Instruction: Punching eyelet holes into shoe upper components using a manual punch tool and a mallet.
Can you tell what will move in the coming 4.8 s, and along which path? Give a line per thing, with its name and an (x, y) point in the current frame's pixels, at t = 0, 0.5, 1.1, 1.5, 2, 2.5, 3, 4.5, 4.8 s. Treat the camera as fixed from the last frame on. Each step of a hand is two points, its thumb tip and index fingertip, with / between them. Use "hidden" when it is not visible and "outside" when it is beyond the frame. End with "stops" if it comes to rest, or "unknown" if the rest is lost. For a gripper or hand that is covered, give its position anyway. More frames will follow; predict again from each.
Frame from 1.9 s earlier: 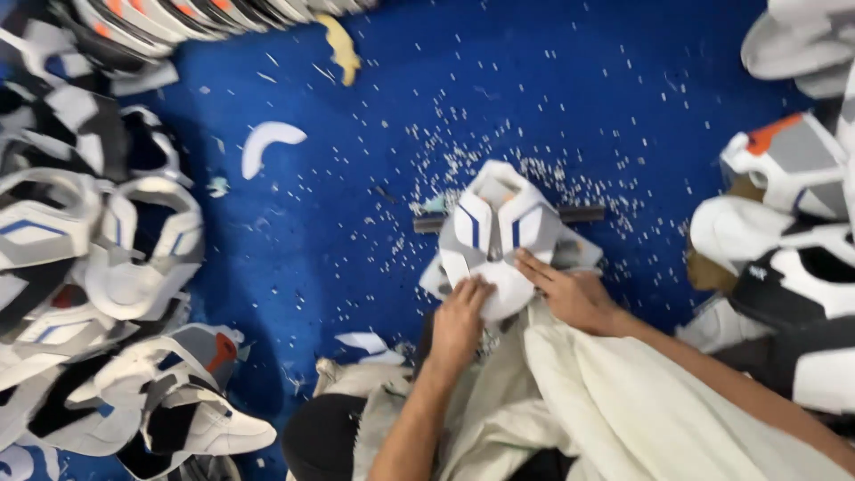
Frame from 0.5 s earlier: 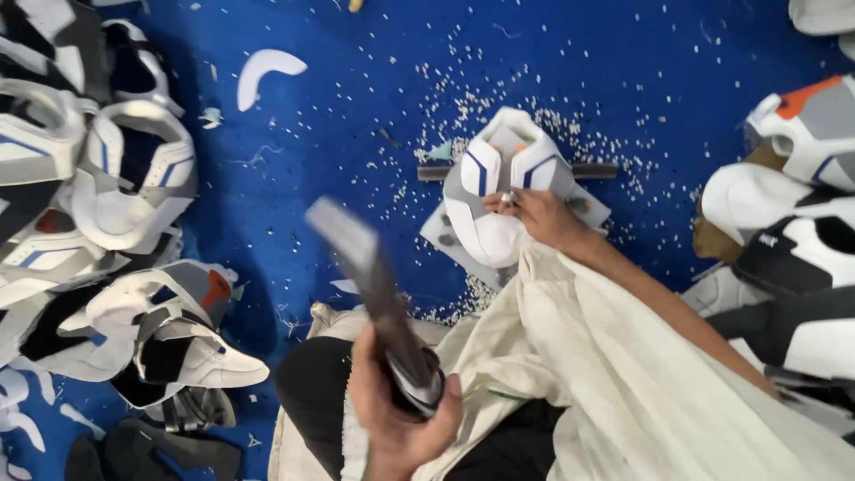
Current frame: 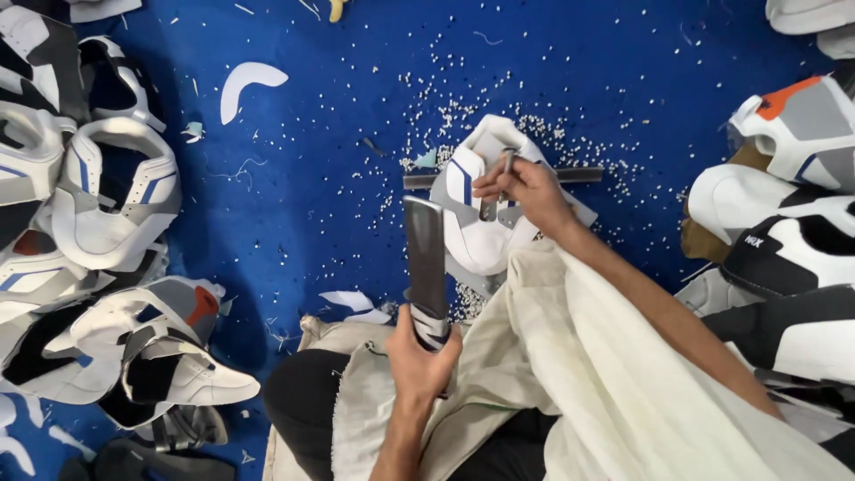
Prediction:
flat metal bar mallet with wrapped handle: (426, 274) (445, 321) (475, 261) (452, 315) (447, 326) (397, 305) (438, 266) (444, 272) (414, 358)
small metal hole punch: (506, 168) (498, 213) (501, 199) (504, 189) (505, 175) (524, 147) (541, 131) (483, 185) (475, 177)
left hand: (457, 325)/(432, 312) (479, 339)/(462, 317) (482, 314)/(455, 290) (481, 316)/(453, 303) (485, 310)/(455, 296) (482, 357)/(442, 330) (467, 323)/(443, 308) (464, 319)/(436, 307) (465, 316)/(434, 307)
right hand: (500, 175)/(494, 181) (498, 210)/(483, 195) (502, 205)/(492, 197) (505, 191)/(490, 184) (505, 178)/(494, 174) (516, 152)/(510, 154) (523, 140)/(517, 143) (473, 189)/(466, 185) (472, 187)/(464, 182)

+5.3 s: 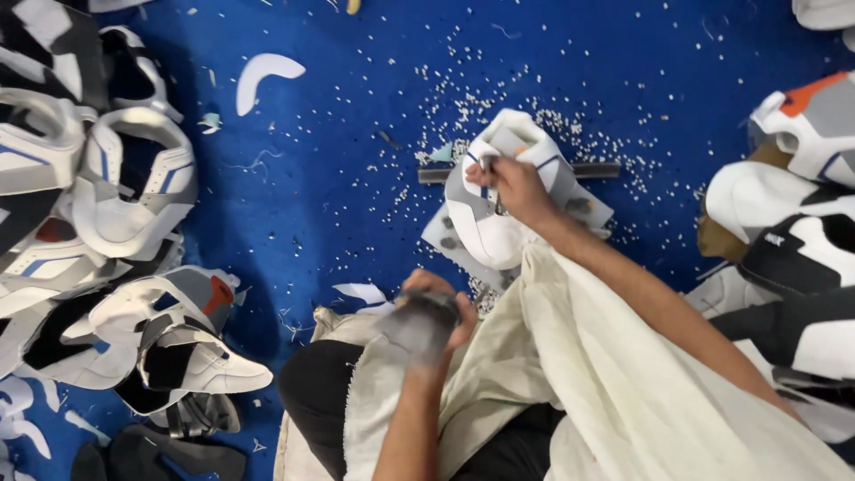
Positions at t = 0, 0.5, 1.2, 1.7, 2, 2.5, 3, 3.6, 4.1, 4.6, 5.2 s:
flat metal bar mallet with wrapped handle: (421, 327) (413, 354) (390, 397) (443, 314) (457, 315) (457, 315) (457, 315) (457, 315) (457, 315) (431, 311) (479, 255)
small metal hole punch: (486, 167) (493, 150) (484, 151) (622, 122) hidden hidden hidden hidden (522, 174) (510, 185) (534, 168)
white and grey shoe upper with blue stripes: (508, 187) (506, 188) (501, 191) (499, 186) (513, 201) (389, 181) (80, 133) stops
white and grey shoe upper with blue stripes: (808, 123) (808, 123) (808, 123) (808, 123) (806, 136) (608, 107) (533, 147) (509, 183) (513, 182) (504, 182) (515, 170)
left hand: (468, 294)/(436, 281) (473, 294)/(440, 276) (456, 296)/(428, 289) (438, 352)/(398, 334) (480, 213)/(447, 198) (399, 229)/(382, 207) (473, 159)/(475, 134) (490, 258)/(503, 228) (475, 329)/(457, 287) (446, 369)/(414, 313) (491, 312)/(463, 296)
right hand: (483, 172)/(477, 173) (489, 158)/(484, 163) (482, 154)/(478, 148) (614, 133)/(605, 123) (791, 118)/(820, 95) (619, 190)/(603, 176) (539, 141)/(546, 105) (560, 222)/(521, 202) (513, 189)/(513, 187) (511, 192)/(510, 194) (520, 178)/(514, 180)

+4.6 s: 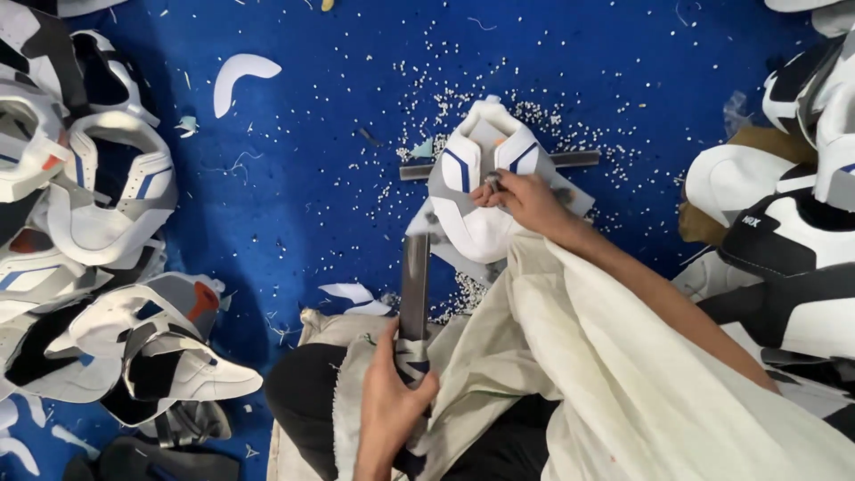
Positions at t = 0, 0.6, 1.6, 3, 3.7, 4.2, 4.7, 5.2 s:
flat metal bar mallet with wrapped handle: (414, 314) (462, 255) (397, 375) (449, 232) (417, 258) (424, 320) (359, 436) (383, 310)
small metal hole punch: (493, 183) (517, 166) (496, 166) (525, 122) (495, 137) (468, 201) (474, 160) (477, 154)
left hand: (432, 372)/(398, 315) (476, 312)/(448, 296) (474, 303)/(441, 276) (475, 281)/(446, 271) (453, 308)/(425, 292) (463, 312)/(427, 294) (463, 346)/(422, 338) (462, 305)/(427, 289)
right hand: (494, 190)/(492, 192) (503, 176)/(496, 178) (495, 176)/(485, 173) (522, 124)/(512, 118) (490, 149)/(485, 149) (472, 201)/(453, 190) (475, 174)/(465, 175) (472, 155)/(465, 155)

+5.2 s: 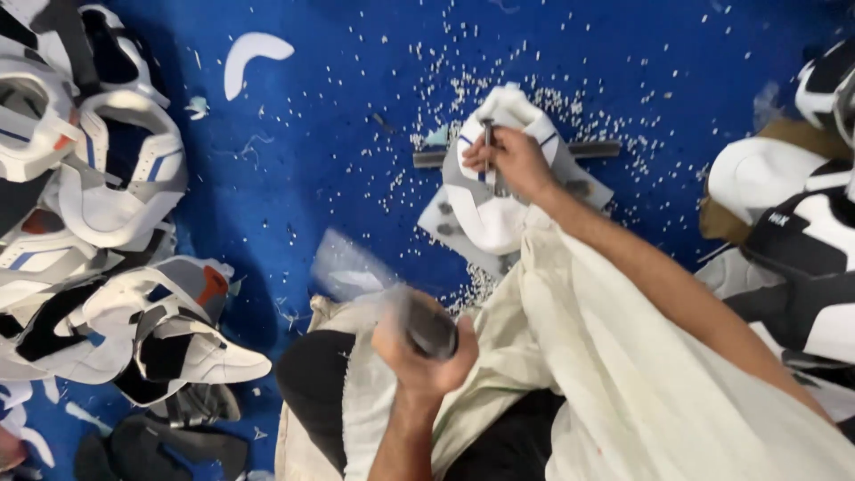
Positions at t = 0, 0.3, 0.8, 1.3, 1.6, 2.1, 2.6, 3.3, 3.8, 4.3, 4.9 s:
flat metal bar mallet with wrapped handle: (387, 301) (445, 235) (452, 237) (445, 237) (318, 429) (425, 322) (437, 310) stops
small metal hole punch: (488, 144) (480, 159) (503, 157) (483, 146) (484, 110) (591, 107) (565, 121) (800, 95) (560, 180) (544, 164) (527, 147)
white and grey shoe upper with blue stripes: (502, 170) (505, 163) (512, 165) (503, 169) (497, 168) (510, 175) (492, 118) hidden hidden hidden hidden
black and white shoe upper: (823, 87) (823, 87) (823, 87) (823, 87) (823, 87) (823, 87) (823, 87) (785, 87) (471, 197) (505, 180) (499, 173)
left hand: (467, 297)/(432, 280) (470, 285)/(443, 274) (472, 289)/(445, 275) (468, 281)/(439, 266) (451, 311)/(410, 297) (431, 347)/(397, 332) (443, 129)/(424, 128) (380, 270)/(382, 268) (440, 187)/(433, 185) (476, 220)/(487, 196) (494, 287)/(489, 265)
right hand: (482, 145)/(475, 145) (489, 165)/(476, 156) (493, 155)/(481, 150) (490, 147)/(473, 139) (478, 124)/(469, 122) (582, 106)/(576, 101) (573, 126)/(564, 121) (770, 104)/(809, 82) (537, 197)/(534, 177) (546, 204)/(525, 162) (521, 166)/(515, 158)

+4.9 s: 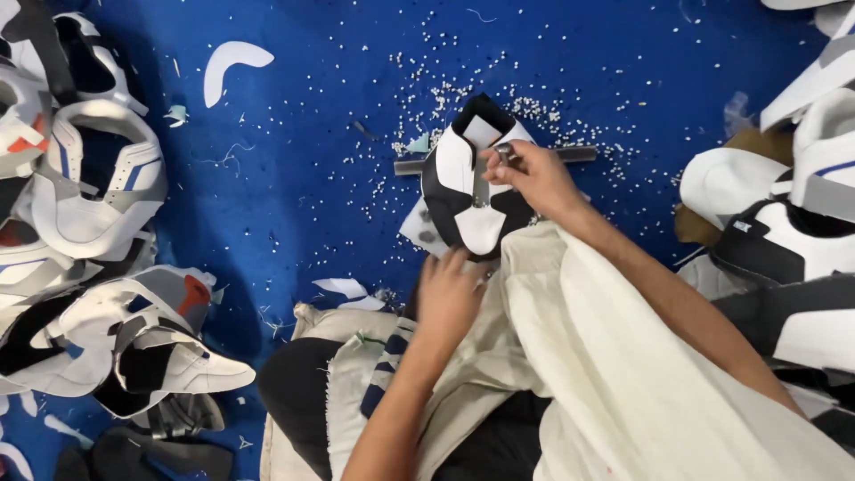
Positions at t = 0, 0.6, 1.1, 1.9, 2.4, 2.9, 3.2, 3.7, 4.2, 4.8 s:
flat metal bar mallet with wrapped handle: (398, 341) (412, 302) (469, 235) (462, 248) (431, 316) (405, 332) (436, 217) (462, 229) (391, 375) (373, 289)
small metal hole punch: (505, 155) (487, 177) (487, 184) (488, 194) (491, 164) (492, 145) (504, 112) (500, 144) (498, 153) (469, 162)
black and white shoe upper: (478, 180) (484, 169) (488, 166) (481, 170) (482, 178) (478, 174) (478, 158) (484, 174) (481, 190) (490, 167)
left hand: (478, 293)/(473, 271) (424, 364)/(393, 315) (474, 293)/(446, 269) (473, 297)/(449, 283) (474, 294)/(445, 288) (473, 287)/(436, 262) (468, 279)/(440, 266) (475, 282)/(449, 271) (463, 298)/(434, 290) (438, 340)/(406, 324)
right hand: (500, 173)/(494, 166) (486, 188)/(479, 185) (491, 195)/(478, 181) (486, 191)/(473, 176) (494, 168)/(487, 171) (491, 154)/(482, 154) (495, 126)/(491, 132) (496, 145)/(488, 140) (491, 151)/(488, 142) (464, 170)/(457, 172)

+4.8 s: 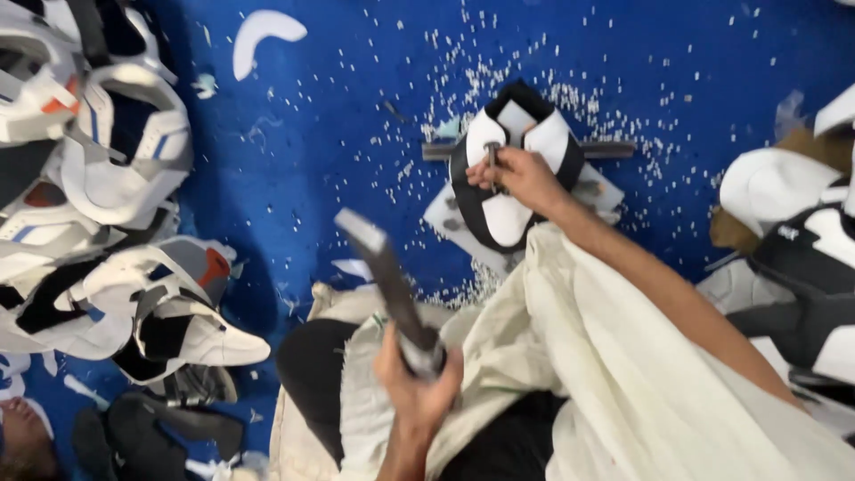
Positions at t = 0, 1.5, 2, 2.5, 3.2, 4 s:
flat metal bar mallet with wrapped handle: (394, 294) (384, 394) (392, 354) (378, 376) (392, 372) (432, 297)
small metal hole punch: (493, 160) (493, 145) (495, 138) (500, 127) (482, 138) (557, 150)
black and white shoe upper: (514, 166) (508, 170) (507, 173) (510, 170) (502, 177) (486, 183)
left hand: (455, 345)/(423, 326) (468, 321)/(435, 313) (464, 298)/(432, 284) (466, 302)/(427, 279) (448, 284)/(423, 281) (455, 196)/(418, 193)
right hand: (487, 169)/(480, 170) (483, 158)/(481, 159) (487, 148)/(480, 149) (492, 132)/(488, 136) (477, 146)/(473, 136) (563, 157)/(551, 147)

